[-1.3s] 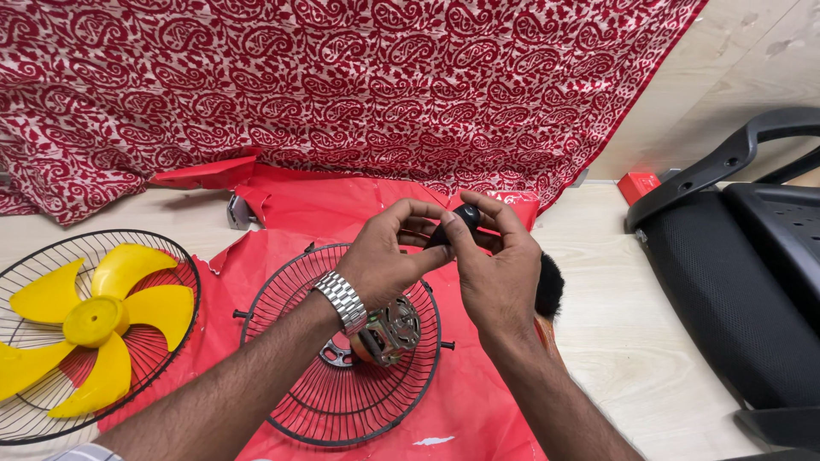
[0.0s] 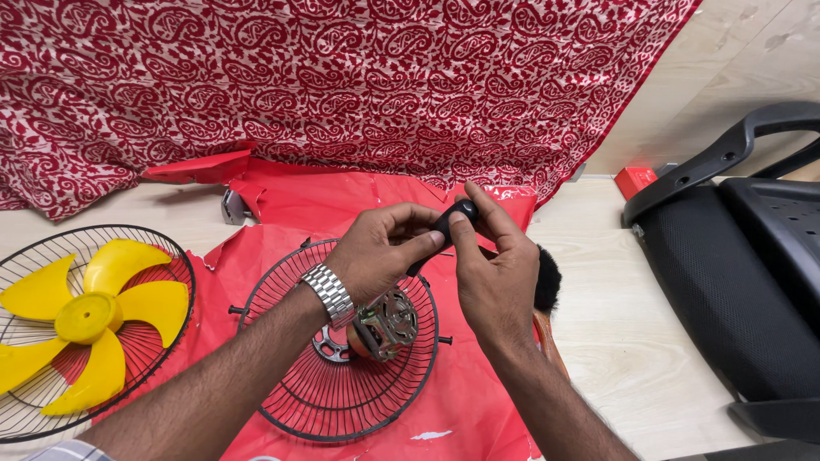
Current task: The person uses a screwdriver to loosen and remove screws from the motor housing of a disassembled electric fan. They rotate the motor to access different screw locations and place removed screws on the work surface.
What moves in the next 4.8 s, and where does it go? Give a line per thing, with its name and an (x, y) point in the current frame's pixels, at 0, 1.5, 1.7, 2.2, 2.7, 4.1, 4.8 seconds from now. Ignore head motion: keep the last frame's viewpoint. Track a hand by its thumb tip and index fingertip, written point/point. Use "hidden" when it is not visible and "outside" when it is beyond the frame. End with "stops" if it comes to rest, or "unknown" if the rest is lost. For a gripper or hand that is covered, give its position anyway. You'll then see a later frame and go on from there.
left hand: (439, 239)/(447, 226) (443, 251)/(444, 230) (446, 251)/(438, 224) (440, 250)/(436, 224) (446, 251)/(434, 217) (445, 265)/(440, 237) (436, 256)/(437, 231)
right hand: (455, 216)/(472, 179) (453, 216)/(467, 185) (448, 223)/(465, 192) (448, 221)/(459, 189) (452, 225)/(467, 189) (447, 234)/(463, 199) (441, 233)/(462, 200)

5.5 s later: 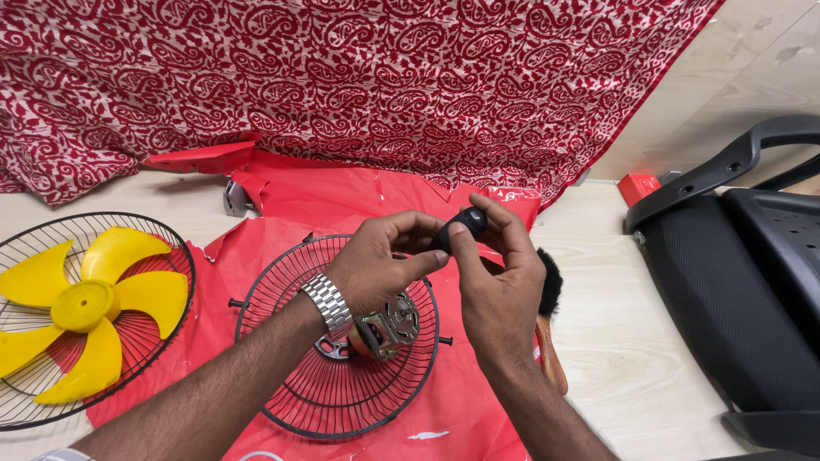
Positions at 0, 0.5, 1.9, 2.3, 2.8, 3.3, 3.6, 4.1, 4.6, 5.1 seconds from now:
left hand: (444, 259)/(449, 237) (446, 269)/(441, 242) (346, 263)/(347, 251) (346, 322)/(350, 307) (347, 318)/(349, 312) stops
right hand: (455, 229)/(473, 193) (453, 234)/(475, 200) (456, 226)/(472, 192) (462, 230)/(480, 189) (468, 222)/(480, 191) (472, 225)/(477, 192) (472, 219)/(477, 195) (473, 215)/(472, 191) (461, 220)/(470, 193) (459, 224)/(475, 193)

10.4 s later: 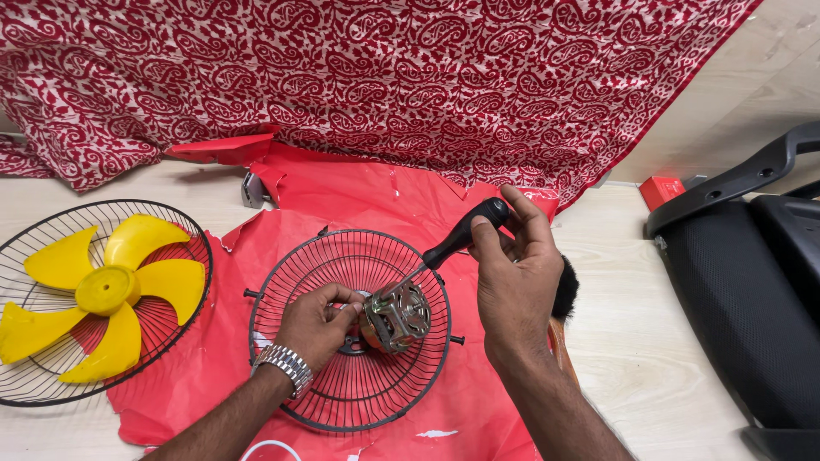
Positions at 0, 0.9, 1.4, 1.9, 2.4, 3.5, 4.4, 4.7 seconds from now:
right hand: (479, 220)/(500, 186) (469, 223)/(491, 188) (474, 221)/(488, 191) (476, 223)/(494, 187) (482, 215)/(486, 186) (481, 216)/(497, 191) (468, 215)/(485, 189) (462, 215)/(483, 183)

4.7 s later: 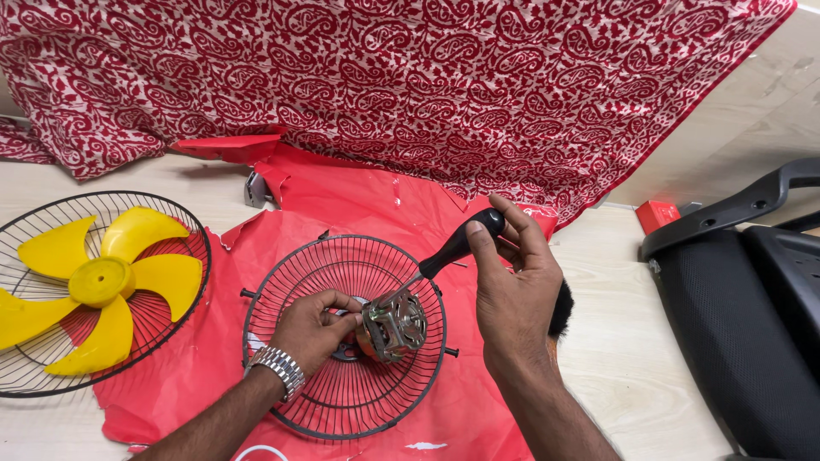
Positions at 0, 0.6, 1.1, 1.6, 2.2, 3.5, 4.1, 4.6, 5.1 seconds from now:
right hand: (470, 229)/(492, 198) (481, 230)/(504, 200) (479, 229)/(501, 203) (483, 237)/(508, 204) (476, 231)/(498, 206) (480, 234)/(499, 204) (483, 241)/(504, 206) (486, 229)/(499, 206) (488, 233)/(501, 207)

